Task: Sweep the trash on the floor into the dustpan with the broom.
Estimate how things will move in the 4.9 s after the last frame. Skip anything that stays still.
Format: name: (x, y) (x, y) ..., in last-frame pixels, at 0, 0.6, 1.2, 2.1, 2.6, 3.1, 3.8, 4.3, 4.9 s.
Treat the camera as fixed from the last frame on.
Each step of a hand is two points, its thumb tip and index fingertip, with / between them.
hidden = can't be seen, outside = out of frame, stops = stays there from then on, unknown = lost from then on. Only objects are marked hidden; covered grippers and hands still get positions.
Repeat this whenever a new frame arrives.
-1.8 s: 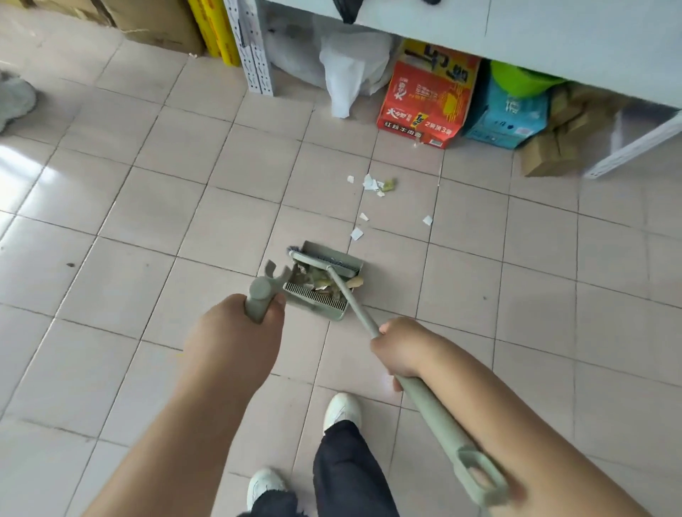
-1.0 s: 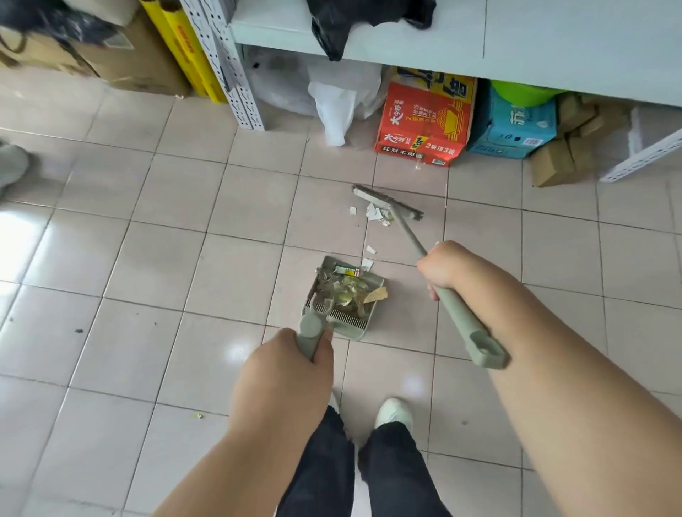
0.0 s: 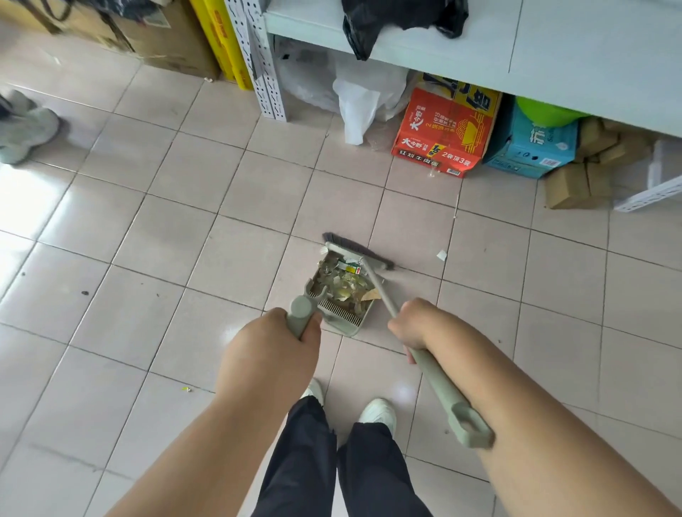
green broom: (388, 302) (384, 312) (333, 382) (333, 369) (458, 299) (481, 313) (453, 328) (378, 425) (265, 434)
green long-handled dustpan: (340, 294) (327, 319) (253, 387) (229, 381) (361, 321) (427, 288) (416, 309) (312, 441) outside
pile of mixed trash: (343, 286) (331, 311) (253, 381) (233, 374) (366, 316) (432, 285) (421, 304) (314, 437) outside
bunch of paper scraps: (350, 268) hidden hidden (263, 335) (368, 292) (415, 270) hidden hidden (167, 457)
white paper scrap: (324, 250) (324, 250) (324, 250) (324, 250) (324, 250) (324, 250) (324, 250) (280, 378) hidden
left hand: (314, 303)/(295, 336) (310, 315)/(293, 352) (223, 399)/(199, 451) (228, 408)/(204, 454) (362, 331)/(336, 365) (419, 289)/(396, 321) (408, 301)/(387, 338) (297, 430)/(272, 486) outside
right hand: (399, 323)/(401, 329) (403, 326)/(404, 334) (377, 409)/(367, 416) (366, 400)/(355, 398) (467, 320)/(465, 330) (513, 343)/(507, 347) (480, 351)/(474, 355) (410, 455)/(401, 461) (287, 455)/(284, 454)

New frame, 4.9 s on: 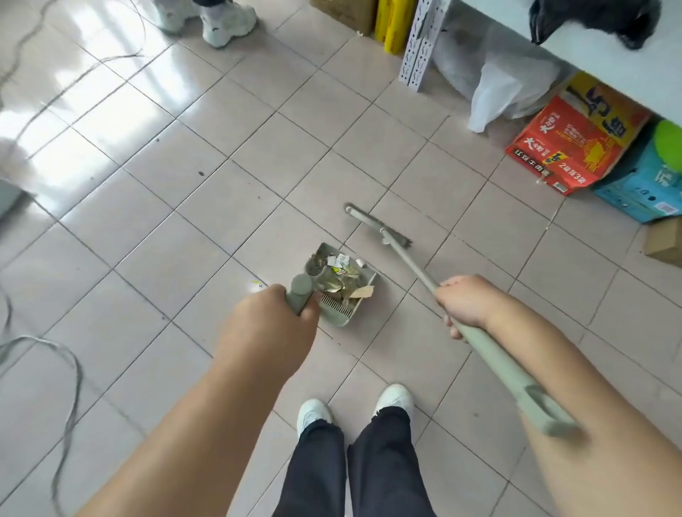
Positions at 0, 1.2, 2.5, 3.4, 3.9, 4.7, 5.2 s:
green broom: (422, 276) (358, 320) (240, 343) (232, 348) (232, 353) (418, 313) outside
green long-handled dustpan: (338, 286) (299, 318) (115, 387) (109, 389) (134, 383) (381, 335) outside
pile of mixed trash: (341, 279) (301, 313) (114, 377) (107, 376) (133, 372) (390, 323) outside
left hand: (314, 284)/(291, 320) (282, 310)/(264, 354) (90, 424)/(94, 472) (93, 420)/(94, 468) (104, 414)/(98, 464) (355, 341)/(328, 397) outside
right hand: (440, 296)/(432, 299) (386, 343)/(383, 350) (270, 358)/(279, 362) (255, 365)/(265, 365) (246, 370)/(263, 365) (448, 336)/(447, 338) outside

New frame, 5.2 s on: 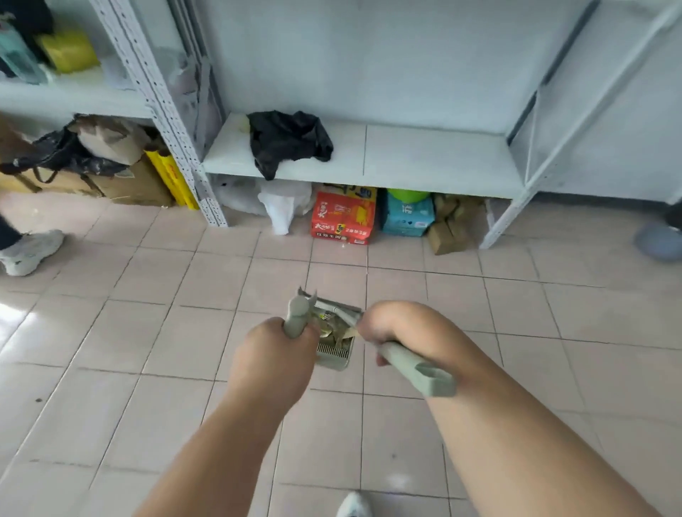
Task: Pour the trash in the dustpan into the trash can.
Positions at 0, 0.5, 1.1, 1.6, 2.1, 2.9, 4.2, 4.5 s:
green broom: (356, 321) (547, 251) outside outside outside outside outside outside
green long-handled dustpan: (328, 336) (535, 244) outside outside outside outside outside outside
pile of mixed trash: (331, 329) (539, 241) outside outside outside outside outside hidden
left hand: (307, 319)/(299, 349) (529, 207)/(518, 225) outside outside outside outside outside outside
right hand: (367, 331)/(365, 337) (546, 260)/(552, 259) outside outside outside outside outside outside

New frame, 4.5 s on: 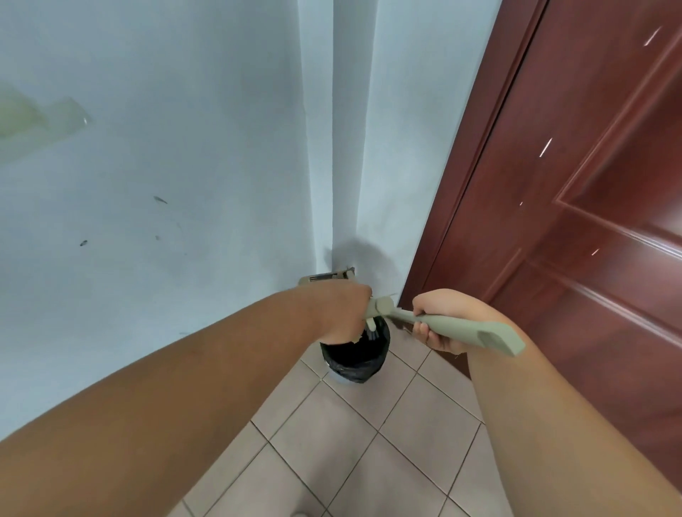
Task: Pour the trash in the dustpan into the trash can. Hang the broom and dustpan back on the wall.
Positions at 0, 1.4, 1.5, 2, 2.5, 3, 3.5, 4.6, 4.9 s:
green broom: (405, 317) (455, 360) (459, 361) (457, 356) (462, 363) (470, 369) (447, 365) (396, 256) (334, 199)
green long-handled dustpan: (332, 290) (353, 350) (352, 350) (351, 367) (353, 368) (358, 371) (387, 396) (369, 336) (344, 333)
pile of mixed trash: hidden (344, 318) (344, 316) (346, 329) (359, 348) hidden hidden (355, 357) (355, 357)
left hand: (359, 315)/(354, 310) (368, 455)/(377, 435) (370, 456)/(377, 435) (394, 473)/(386, 465) (403, 475)/(395, 458) (394, 447)/(404, 424) (397, 371)/(388, 360) (360, 263)/(339, 264) (296, 215)/(274, 225)
right hand: (418, 320)/(414, 327) (477, 363)/(482, 379) (480, 364)/(486, 380) (482, 364)/(480, 374) (485, 368)/(485, 384) (491, 376)/(493, 390) (456, 363)/(459, 372) (399, 205)/(401, 239) (350, 202)/(337, 198)

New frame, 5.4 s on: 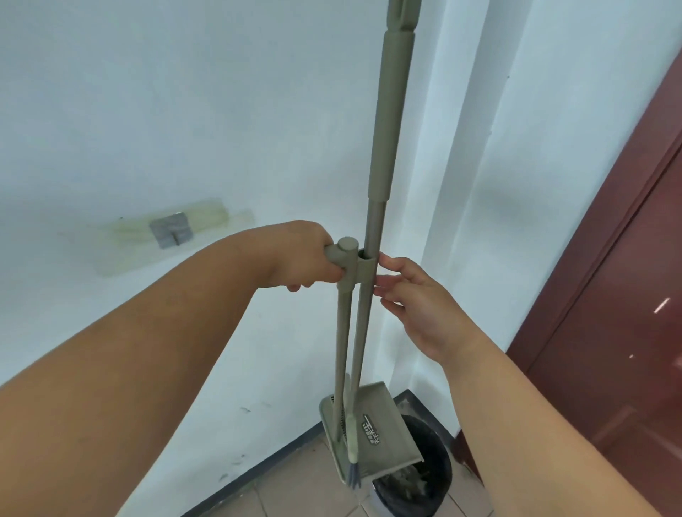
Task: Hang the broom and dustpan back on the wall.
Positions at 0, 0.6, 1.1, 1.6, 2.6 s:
green broom: (369, 267) (320, 231) (252, 239) (208, 271) (200, 286)
green long-handled dustpan: (360, 421) (328, 366) (262, 334) (211, 402) (219, 404)
left hand: (341, 270)/(325, 276) (289, 243)/(273, 242) (212, 260)/(163, 229) (193, 267)/(225, 283) (182, 269)/(212, 285)
right hand: (385, 292)/(371, 264) (319, 255)/(309, 243) (251, 265)/(257, 264) (202, 295)/(218, 298) (199, 304)/(208, 305)

